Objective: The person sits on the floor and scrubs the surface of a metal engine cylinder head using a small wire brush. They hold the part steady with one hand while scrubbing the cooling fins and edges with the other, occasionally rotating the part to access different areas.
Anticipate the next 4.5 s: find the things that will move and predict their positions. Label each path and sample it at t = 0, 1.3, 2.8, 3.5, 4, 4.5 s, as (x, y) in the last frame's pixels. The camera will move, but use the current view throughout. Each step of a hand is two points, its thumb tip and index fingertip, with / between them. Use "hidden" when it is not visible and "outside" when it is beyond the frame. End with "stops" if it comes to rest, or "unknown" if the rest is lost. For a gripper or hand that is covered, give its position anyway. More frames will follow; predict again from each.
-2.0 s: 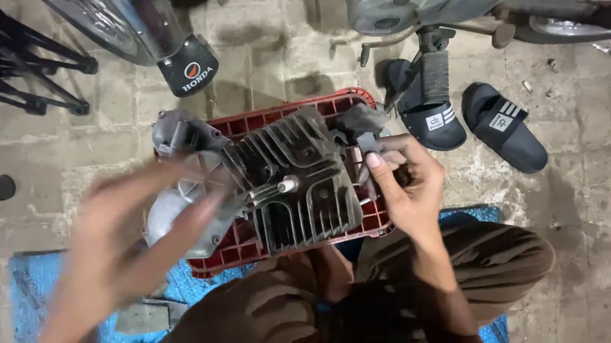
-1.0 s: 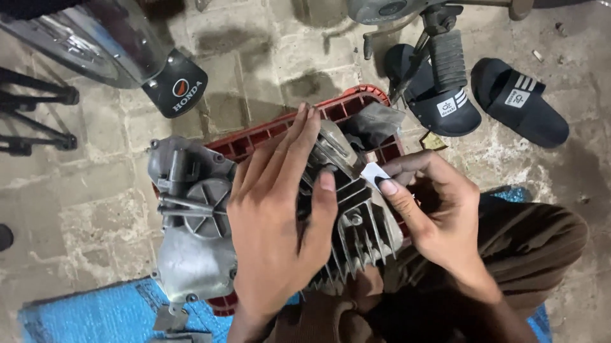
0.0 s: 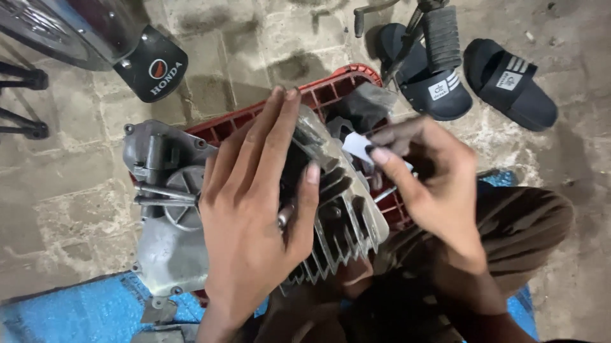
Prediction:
finned metal cylinder head: (325, 195) (315, 198) (312, 181) stops
small gray sandpaper piece: (357, 147) (379, 171) (377, 176) (370, 174) (370, 172) (367, 179)
left hand: (311, 169)/(289, 94) (339, 183)/(374, 121) (341, 174)/(358, 112) stops
right hand: (371, 156)/(380, 140) (380, 172)/(379, 168) (373, 183)/(378, 179) (371, 180)/(373, 179) (377, 178)/(371, 173) (375, 188)/(374, 182)

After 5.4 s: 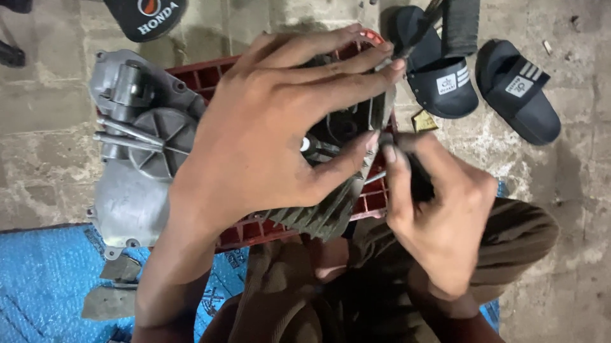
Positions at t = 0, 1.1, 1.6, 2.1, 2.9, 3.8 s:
small gray sandpaper piece: (388, 141) (384, 147) (386, 161) (388, 152) (384, 159) (386, 152)
right hand: (396, 152)/(394, 146) (392, 156)/(390, 152) (391, 171)/(392, 172) (392, 162)/(395, 161) (388, 170)/(390, 164) (389, 161)/(391, 158)

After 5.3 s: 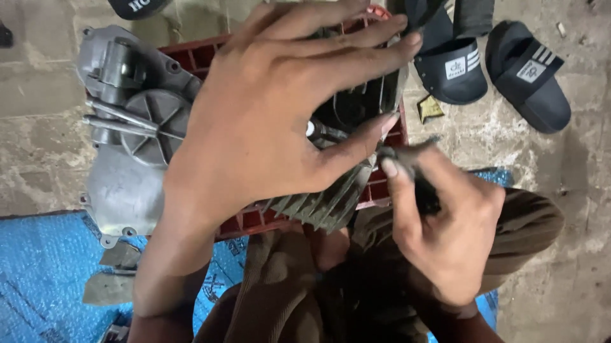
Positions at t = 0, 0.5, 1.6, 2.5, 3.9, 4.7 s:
small gray sandpaper piece: (390, 156) (387, 165) (379, 172) (375, 180) (420, 145) (379, 175)
left hand: (384, 119)/(412, 43) (386, 116)/(416, 38) (383, 112)/(409, 30) (385, 115)/(405, 38) (384, 113)/(405, 42) (386, 115)/(410, 38)
right hand: (396, 165)/(394, 164) (385, 171)/(384, 173) (384, 185)/(377, 175) (380, 190)/(376, 185) (413, 146)/(419, 152) (377, 183)/(374, 188)

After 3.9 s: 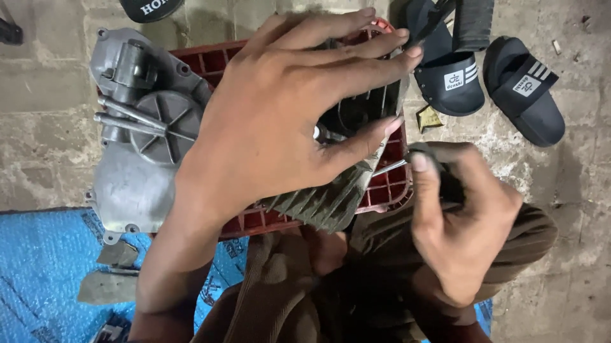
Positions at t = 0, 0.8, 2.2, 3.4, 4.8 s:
small gray sandpaper piece: (421, 152) (381, 180) (393, 171) (416, 159) (374, 182)
right hand: (415, 152)/(421, 158) (379, 187)/(377, 192) (391, 176)/(395, 177) (405, 163)/(420, 156) (381, 190)/(379, 188)

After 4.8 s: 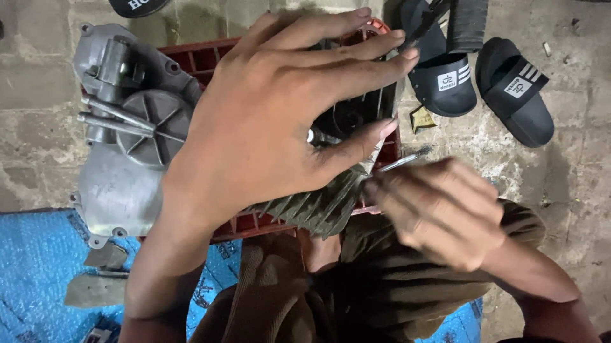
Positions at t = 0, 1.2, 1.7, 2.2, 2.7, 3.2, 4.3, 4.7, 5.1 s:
right hand: (377, 191)/(376, 189) (373, 189)/(374, 193) (372, 193)/(375, 194) (363, 194)/(367, 195) (361, 194)/(367, 196) (370, 184)/(372, 192) (376, 182)/(380, 186) (381, 168)/(387, 173) (385, 154)/(383, 169)

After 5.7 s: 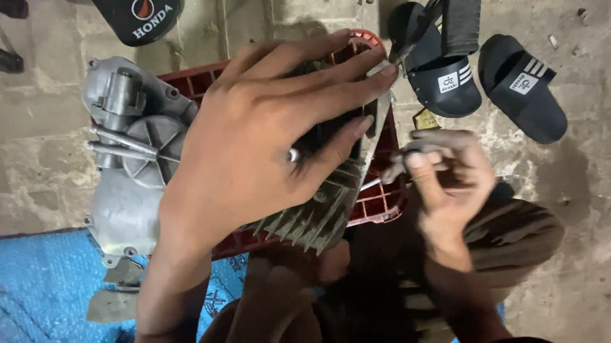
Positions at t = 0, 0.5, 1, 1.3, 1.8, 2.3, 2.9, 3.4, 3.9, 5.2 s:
finned metal cylinder head: (315, 148) (340, 165) (344, 164) (340, 166) (336, 142) (330, 156) (323, 157) (323, 150) (324, 175) (349, 163)
small gray sandpaper piece: (412, 151) (387, 164) (387, 156) (385, 156) (389, 165) (394, 166) (387, 172) (447, 178) (417, 153) (398, 144)
left hand: (362, 120)/(389, 70) (356, 114)/(396, 67) (357, 113)/(396, 64) (355, 111)/(395, 64) (369, 140)/(399, 73) (369, 194)/(380, 142) (363, 185)/(351, 167) (365, 175)/(368, 141) (358, 161)/(369, 133) (323, 136)/(371, 72)
right hand: (408, 154)/(425, 138) (384, 169)/(397, 162) (383, 166)/(397, 144) (381, 164)/(396, 149) (393, 169)/(412, 150) (392, 171)/(459, 170) (377, 176)/(406, 175) (421, 180)/(443, 190) (411, 161)/(422, 160) (393, 152)/(400, 145)

